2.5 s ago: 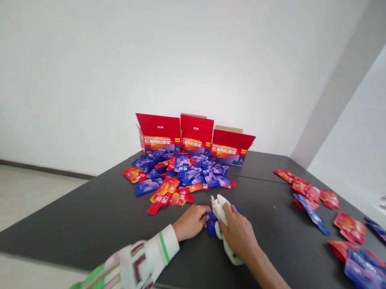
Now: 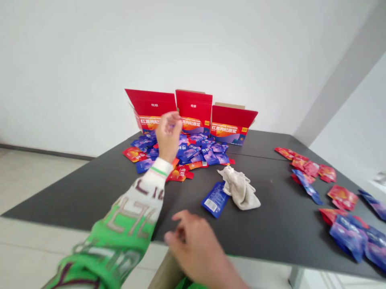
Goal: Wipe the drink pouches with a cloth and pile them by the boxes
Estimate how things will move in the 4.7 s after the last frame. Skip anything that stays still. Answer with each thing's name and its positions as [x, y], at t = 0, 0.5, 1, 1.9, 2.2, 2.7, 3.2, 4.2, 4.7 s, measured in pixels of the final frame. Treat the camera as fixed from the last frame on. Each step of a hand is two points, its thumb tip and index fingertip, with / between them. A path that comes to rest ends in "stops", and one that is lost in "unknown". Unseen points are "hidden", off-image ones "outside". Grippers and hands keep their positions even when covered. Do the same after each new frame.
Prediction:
white cloth: [240, 188] [240, 188] [232, 182] [222, 187] [223, 188] [215, 202] [215, 202] [214, 204] [236, 190]
blue drink pouch: [216, 199] [216, 199] [217, 197] [212, 199] [211, 199] [207, 199] [223, 191] [227, 188] [171, 138]

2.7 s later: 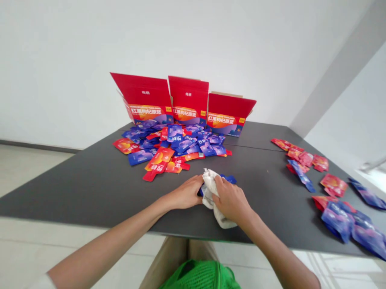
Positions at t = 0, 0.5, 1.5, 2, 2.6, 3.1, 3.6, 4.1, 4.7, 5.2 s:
white cloth: [212, 193] [211, 193] [211, 195] [232, 180] [244, 173] [249, 181] [249, 181] [239, 171] [225, 176] [208, 187]
blue drink pouch: [203, 190] [220, 182] [223, 179] [164, 129] hidden hidden hidden hidden hidden hidden
blue drink pouch: [302, 175] [302, 175] [302, 175] [302, 175] [302, 175] [299, 166] [265, 169] [207, 187] [206, 187] [199, 194]
left hand: [210, 203]/[215, 184] [214, 191]/[215, 184] [209, 188]/[203, 193] [160, 130]/[162, 141] [174, 160]/[175, 152] [185, 164]/[185, 155] [195, 169]/[199, 163] [208, 189]/[207, 192] [201, 184]/[200, 190] [201, 183]/[203, 189]

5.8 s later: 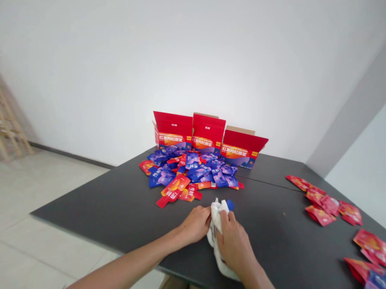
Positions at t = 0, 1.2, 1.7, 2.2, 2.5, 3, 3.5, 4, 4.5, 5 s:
white cloth: [217, 223] [240, 212] [224, 216] [217, 226] [217, 229] [228, 220] [223, 216] [241, 211] [245, 213] [255, 213]
blue drink pouch: [229, 206] [223, 218] [217, 223] [214, 226] [212, 227] [221, 217] [217, 215] [227, 216] [180, 162] [173, 173]
left hand: [214, 215]/[216, 219] [219, 235]/[220, 209] [220, 240]/[223, 217] unknown
right hand: [228, 222]/[225, 214] [245, 213]/[244, 214] [231, 223]/[228, 214] [229, 229]/[224, 219] [230, 232]/[224, 221] [234, 220]/[233, 215] [229, 223]/[228, 214] [247, 212]/[247, 211] [251, 214]/[249, 210] [258, 211]/[259, 213]

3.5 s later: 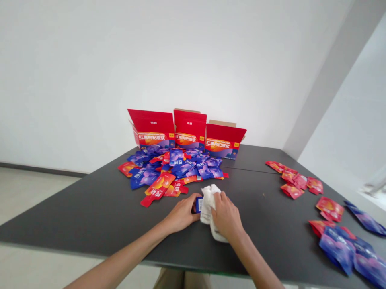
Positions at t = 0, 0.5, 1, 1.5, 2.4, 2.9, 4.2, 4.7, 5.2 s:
white cloth: [209, 206] [226, 200] [230, 201] [239, 199] [260, 196] [266, 207] [260, 197] [217, 216] [215, 212]
blue drink pouch: [199, 205] [207, 204] [160, 161] [151, 172] stops
red drink pouch: [292, 191] [292, 191] [292, 191] [292, 191] [292, 191] [292, 190] [210, 212] [213, 221] [214, 222]
left hand: [201, 216]/[204, 201] [199, 211]/[202, 197] [166, 169]/[173, 167] [170, 197]/[174, 178] [171, 207]/[182, 197] [185, 208]/[194, 199] [210, 221]/[204, 227] [210, 223]/[207, 229] [210, 224]/[206, 231]
right hand: [213, 211]/[212, 204] [230, 200]/[231, 199] [234, 200]/[232, 198] [241, 197]/[241, 199] [261, 197]/[264, 195] [289, 192]/[296, 188] [250, 202]/[256, 188] [227, 218]/[221, 207] [223, 213]/[217, 206]

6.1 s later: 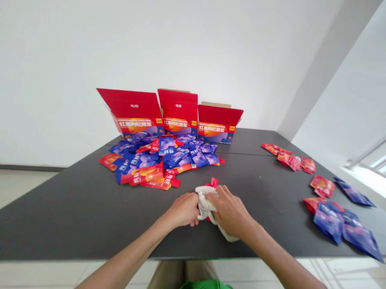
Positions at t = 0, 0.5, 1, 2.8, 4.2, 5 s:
white cloth: [207, 204] [218, 189] hidden [252, 211] [220, 197] [208, 209]
red drink pouch: [209, 209] [210, 204] [220, 210] [224, 203] [216, 210] [233, 200]
left hand: [204, 211]/[201, 219] [206, 209]/[202, 217] [204, 199]/[209, 202] [209, 199]/[211, 199] [215, 219]/[214, 202] [215, 219]/[215, 203]
right hand: [219, 202]/[211, 194] [224, 194]/[218, 189] unknown

